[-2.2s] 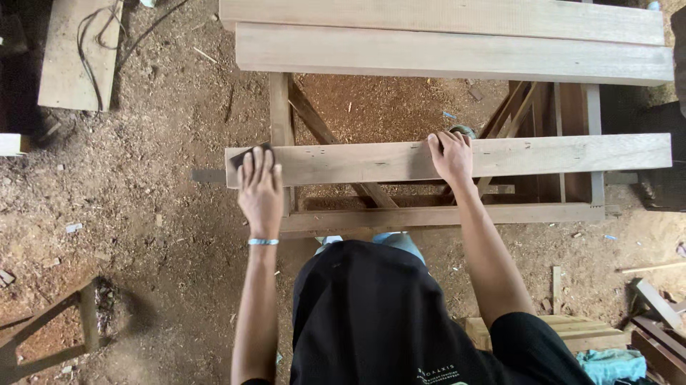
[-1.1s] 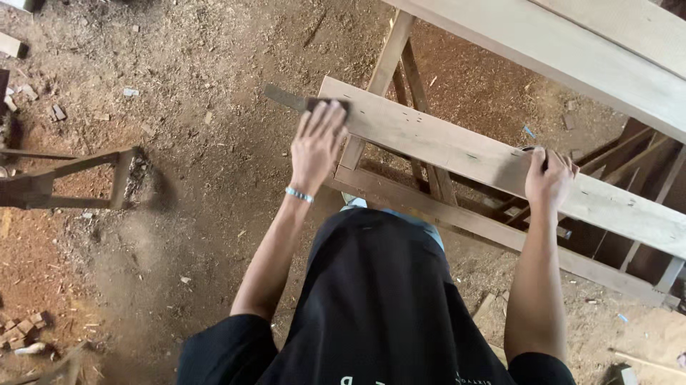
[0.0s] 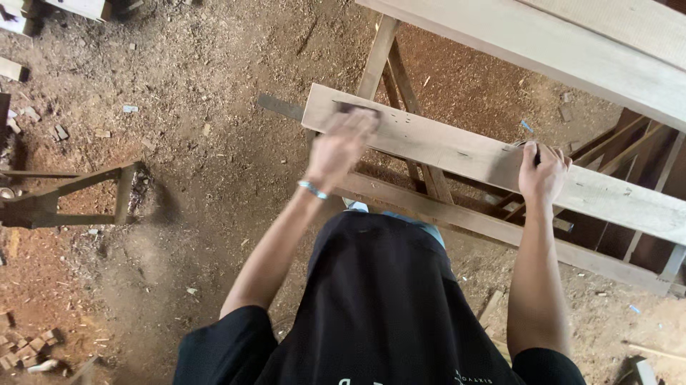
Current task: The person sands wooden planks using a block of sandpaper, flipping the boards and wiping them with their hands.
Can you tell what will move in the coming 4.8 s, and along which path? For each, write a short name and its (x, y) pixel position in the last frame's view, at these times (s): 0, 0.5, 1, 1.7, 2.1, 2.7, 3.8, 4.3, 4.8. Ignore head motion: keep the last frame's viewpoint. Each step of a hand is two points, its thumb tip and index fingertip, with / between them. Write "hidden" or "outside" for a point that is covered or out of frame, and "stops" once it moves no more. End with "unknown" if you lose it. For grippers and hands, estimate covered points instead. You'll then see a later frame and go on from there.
dark sandpaper block: (357, 114) (387, 120) (358, 102) (399, 138) (487, 180) (505, 191) (491, 166) (369, 144) (411, 159)
long pale wooden plank: (504, 166) (501, 163) (505, 168) (561, 191) (578, 203) (564, 205) (596, 220) (562, 204) (546, 200)
left hand: (368, 134)/(374, 121) (407, 134)/(408, 114) (375, 118)/(377, 98) (416, 164)/(417, 139) (495, 207)/(501, 184) (516, 208)/(515, 190) (514, 168)/(506, 148) (398, 150)/(388, 129) (417, 185)/(426, 162)
right hand: (532, 145)/(530, 150) (530, 146)/(529, 153) (532, 150)/(529, 156) (529, 155)/(526, 161) (528, 163)/(531, 156) (514, 181)/(516, 164) (566, 180)/(541, 168) (554, 164)/(536, 156) (556, 161)/(548, 154)

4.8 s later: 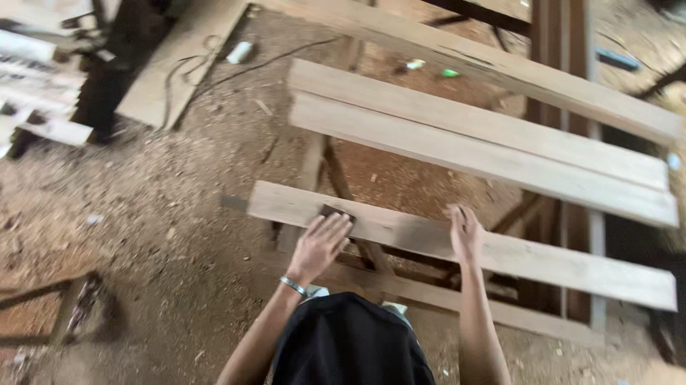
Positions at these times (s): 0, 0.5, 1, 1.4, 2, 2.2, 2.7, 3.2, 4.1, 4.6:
dark sandpaper block: (338, 218) (298, 219) (286, 205) (301, 208) (339, 215) (320, 205) (334, 209) (358, 212) (345, 214) (356, 214)
long pale wooden plank: (456, 242) (411, 245) (375, 235) (377, 233) (382, 237) (385, 230) (391, 236) (400, 235) (432, 239) (450, 234)
left hand: (346, 240)/(351, 220) (316, 241)/(317, 216) (251, 182)/(251, 173) (258, 187)/(256, 179) (260, 186)/(260, 180) (258, 185)/(257, 178) (262, 188)/(260, 181) (264, 186)/(263, 182) (314, 191)/(312, 186) (324, 192)/(321, 192)
right hand: (456, 210)/(451, 206) (311, 237)/(317, 209) (271, 216)/(271, 183) (275, 216)/(289, 189) (308, 215)/(326, 189) (292, 209)/(312, 182) (307, 207)/(332, 186) (336, 210)/(356, 190) (327, 219)/(347, 196) (333, 221)/(349, 200)

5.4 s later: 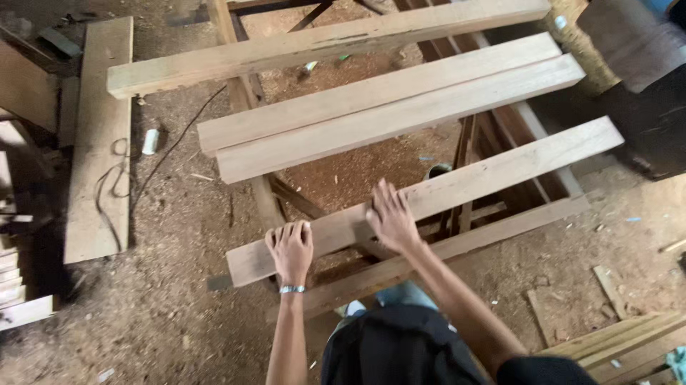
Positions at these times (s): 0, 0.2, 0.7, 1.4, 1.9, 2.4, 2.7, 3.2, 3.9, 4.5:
dark sandpaper block: (389, 205) (354, 211) (378, 208) (385, 202) (401, 186) (418, 179) (392, 202) (396, 194) (411, 200) (429, 194)
long pale wooden plank: (431, 197) (435, 199) (436, 207) (430, 196) (423, 195) (409, 198) (406, 200) (412, 199) (409, 200) (413, 205)
left hand: (305, 224)/(304, 225) (307, 228)/(305, 228) (326, 223)/(316, 209) (350, 202)/(347, 195) (356, 200)/(353, 202) (355, 201)/(352, 202) (355, 203)/(353, 203) (356, 202)/(354, 206) (376, 195)/(371, 198) (395, 202)/(379, 196)
right hand: (364, 211)/(371, 184) (332, 217)/(342, 188) (365, 216)/(367, 204) (372, 208)/(373, 184) (384, 190)/(387, 166) (400, 183)/(407, 161) (381, 208)/(385, 184) (376, 201)/(382, 176) (401, 211)/(397, 189) (418, 207)/(416, 183)

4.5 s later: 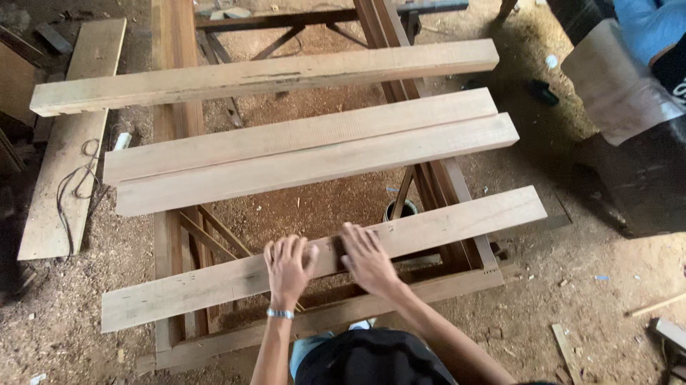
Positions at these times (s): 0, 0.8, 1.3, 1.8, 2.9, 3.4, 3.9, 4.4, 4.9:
dark sandpaper block: (359, 242) (386, 227) (388, 229) (387, 229) (398, 223) (387, 213) (397, 210) (386, 220) (387, 232)
long pale wooden plank: (338, 253) (340, 248) (336, 246) (335, 247) (340, 237) (334, 240) (330, 242) (315, 246) (308, 249)
left hand: (316, 250)/(306, 240) (336, 272)/(311, 233) (332, 270)/(309, 231) (321, 254)/(305, 233) (330, 215)/(322, 225) (328, 217)/(322, 226) (329, 220)/(326, 225) (331, 227)/(327, 228) (331, 231)/(326, 230)
right hand: (344, 256)/(347, 229) (367, 233)/(378, 210) (370, 235)/(378, 211) (372, 239)/(376, 214) (382, 236)/(380, 208) (368, 222)/(370, 198) (374, 213)/(382, 191) (369, 229)/(378, 205) (361, 250)/(384, 219)

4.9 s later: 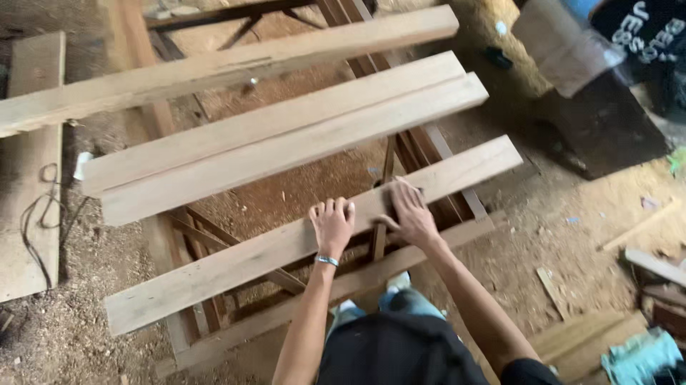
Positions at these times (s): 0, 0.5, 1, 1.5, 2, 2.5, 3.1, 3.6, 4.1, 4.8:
dark sandpaper block: (404, 197) (386, 199) (410, 184) (448, 161) (490, 146) (492, 157) (497, 151) (474, 166) (418, 192) (403, 207)
long pale wooden plank: (330, 227) (333, 229) (347, 225) (349, 221) (342, 220) (344, 223) (336, 225) (346, 241) (380, 222) (372, 230)
left hand: (351, 205)/(344, 206) (354, 205)/(346, 202) (362, 203)/(354, 205) (362, 198)/(352, 206) (349, 185)/(342, 204) (345, 188)/(343, 207) (341, 190)/(340, 208) (340, 212)/(341, 227) (438, 214)/(430, 196) (437, 221)/(427, 199)
right hand: (381, 219)/(398, 186) (366, 215)/(375, 183) (386, 197)/(395, 167) (424, 170)/(436, 143) (471, 149)/(478, 127) (485, 158)/(474, 149) (489, 153)/(486, 146) (457, 169)/(455, 148) (425, 157)/(415, 157) (418, 175)/(411, 171)

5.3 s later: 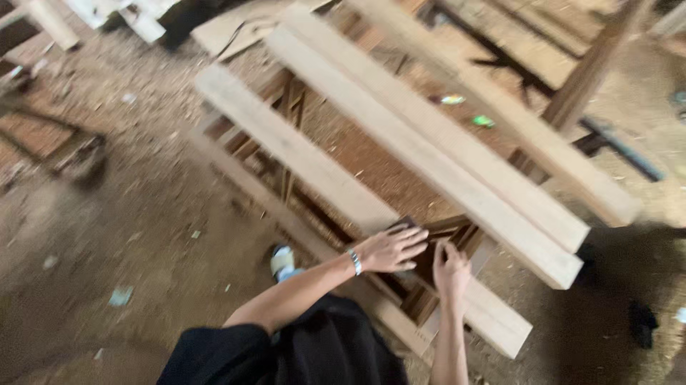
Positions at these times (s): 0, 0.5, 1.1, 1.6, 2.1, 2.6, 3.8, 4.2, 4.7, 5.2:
dark sandpaper block: (404, 231) (403, 227) (359, 185) (341, 180) (328, 185) (321, 162) (315, 148) (380, 215) (314, 150) (256, 103)
long pale wooden plank: (370, 217) (372, 214) (380, 212) (351, 187) (327, 171) (321, 170) (390, 222) (393, 218) (343, 188) (318, 170)
left hand: (416, 269)/(425, 245) (415, 255)/(419, 230) (377, 199)/(373, 181) (340, 199)/(351, 184) (327, 209)/(336, 191) (325, 174)/(336, 160) (331, 155)/(325, 138) (384, 238)/(393, 220) (329, 167)/(331, 152) (269, 112)/(271, 100)
right hand: (440, 246)/(443, 242) (443, 244)/(442, 243) (454, 237)/(451, 242) (460, 234)/(435, 234) (406, 202)/(406, 209) (408, 213)/(410, 233) (448, 240)/(442, 252) (440, 233)/(437, 242) (404, 215)/(404, 228) (382, 197)/(390, 196)

